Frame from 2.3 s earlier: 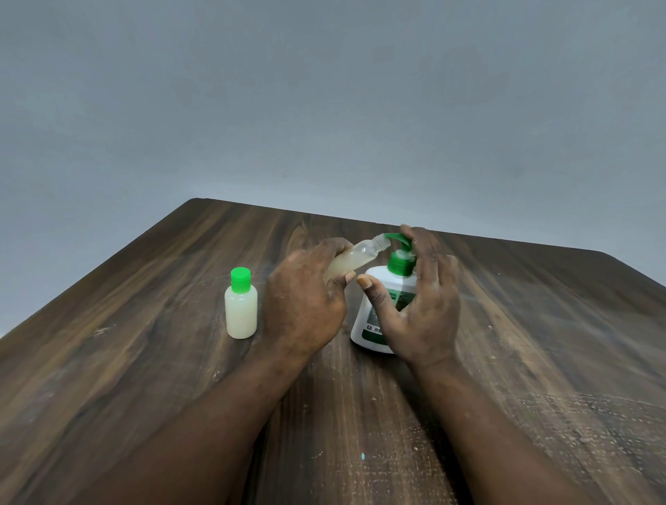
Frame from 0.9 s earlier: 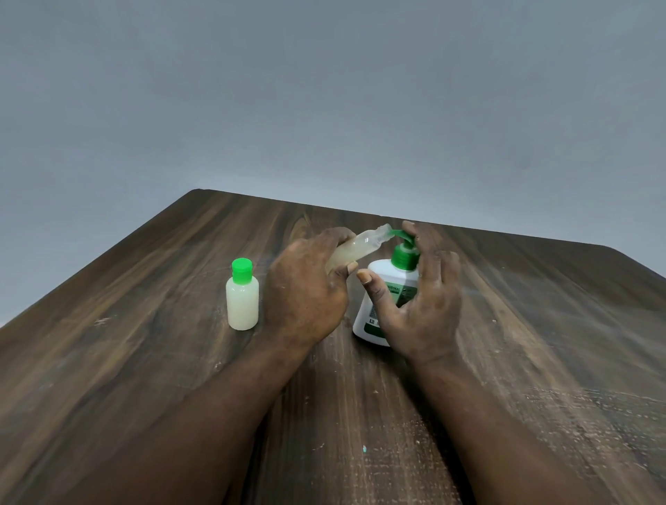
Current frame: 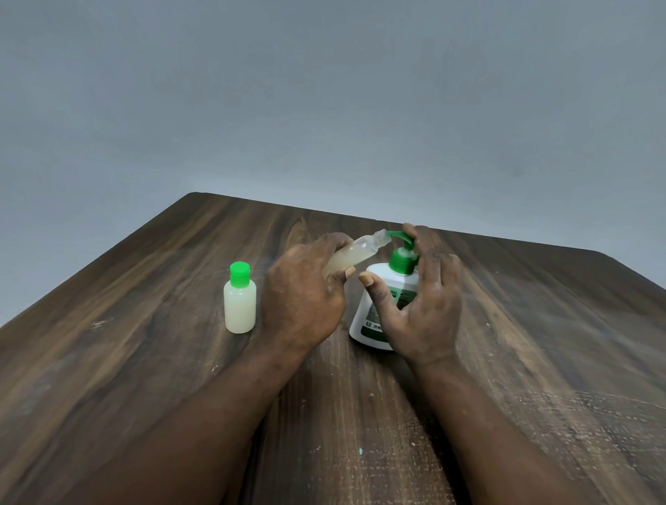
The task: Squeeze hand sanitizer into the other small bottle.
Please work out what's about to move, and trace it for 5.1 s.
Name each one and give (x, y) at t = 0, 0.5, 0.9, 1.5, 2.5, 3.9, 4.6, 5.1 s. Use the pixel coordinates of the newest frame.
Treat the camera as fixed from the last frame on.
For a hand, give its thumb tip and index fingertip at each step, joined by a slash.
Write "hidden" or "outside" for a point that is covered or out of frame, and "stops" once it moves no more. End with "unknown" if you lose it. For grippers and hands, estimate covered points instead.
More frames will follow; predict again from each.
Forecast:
small clear oval bottle: (351, 254) (352, 255) (351, 255) (350, 255) (354, 253) (352, 254) (354, 260) (358, 266)
left hand: (347, 267)/(344, 240) (346, 267)/(344, 241) (346, 266)/(344, 241) (346, 267)/(344, 241) (349, 267)/(345, 239) (348, 266)/(344, 240) (355, 273)/(356, 247) (352, 276)/(353, 257)
right hand: (369, 269)/(412, 230) (362, 274)/(409, 234) (364, 269)/(408, 232) (365, 273)/(409, 235) (372, 267)/(412, 229) (369, 268)/(410, 232) (413, 245)/(401, 224) (396, 250)/(396, 218)

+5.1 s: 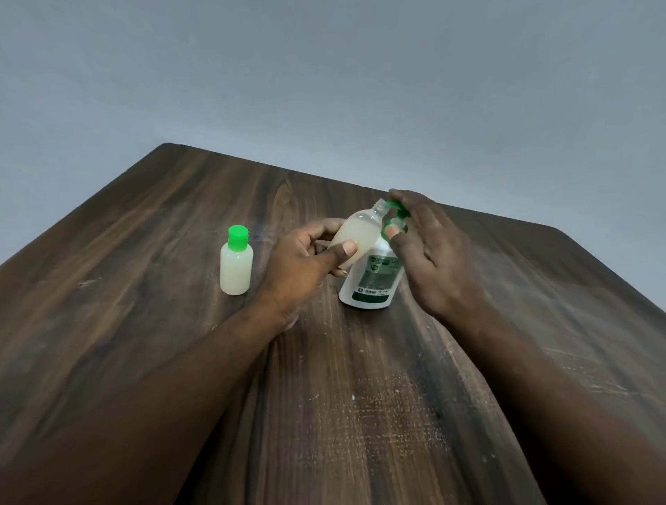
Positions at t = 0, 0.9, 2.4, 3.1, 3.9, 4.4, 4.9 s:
left hand: (350, 245)/(351, 226) (344, 242)/(347, 228) stops
right hand: (396, 222)/(395, 190) (362, 240)/(397, 197) (352, 248)/(394, 205) (351, 248)/(393, 204) (356, 246)/(397, 199) (353, 247)/(395, 201) (351, 252)/(395, 206)

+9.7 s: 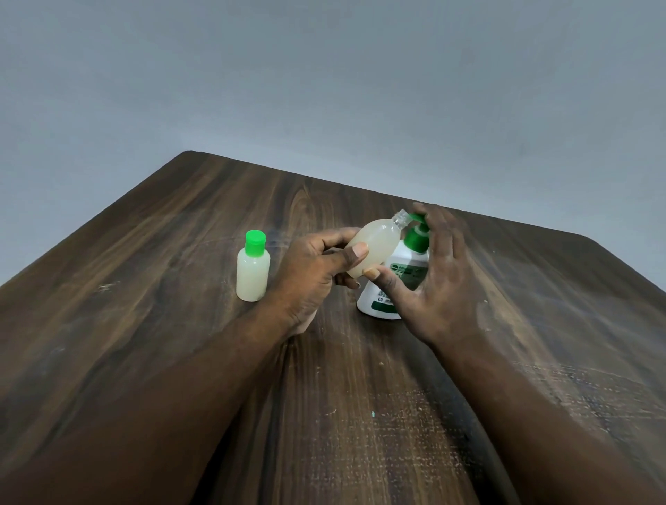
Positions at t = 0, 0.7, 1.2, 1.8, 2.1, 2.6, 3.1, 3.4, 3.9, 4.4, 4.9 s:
small clear oval bottle: (374, 245) (373, 243) (372, 243) (373, 245) (373, 245) (373, 245) (374, 245) (372, 245) (373, 245) (349, 235) (272, 299)
left hand: (360, 246)/(366, 235) (361, 244)/(368, 234) (360, 243)/(367, 234) (360, 246)/(367, 237) (361, 246)/(367, 237) (360, 247)/(368, 238) (364, 244)/(369, 236) (360, 245)/(368, 236) (363, 246)/(367, 236) (343, 250)/(340, 227) (287, 313)/(274, 283)
right hand: (374, 259)/(420, 207) (376, 258)/(417, 203) (374, 257)/(415, 203) (372, 262)/(419, 207) (375, 259)/(418, 203) (377, 258)/(419, 202) (377, 259)/(419, 203) (372, 260)/(414, 204) (378, 257)/(418, 201) (417, 236)/(443, 186) (308, 297)/(316, 255)

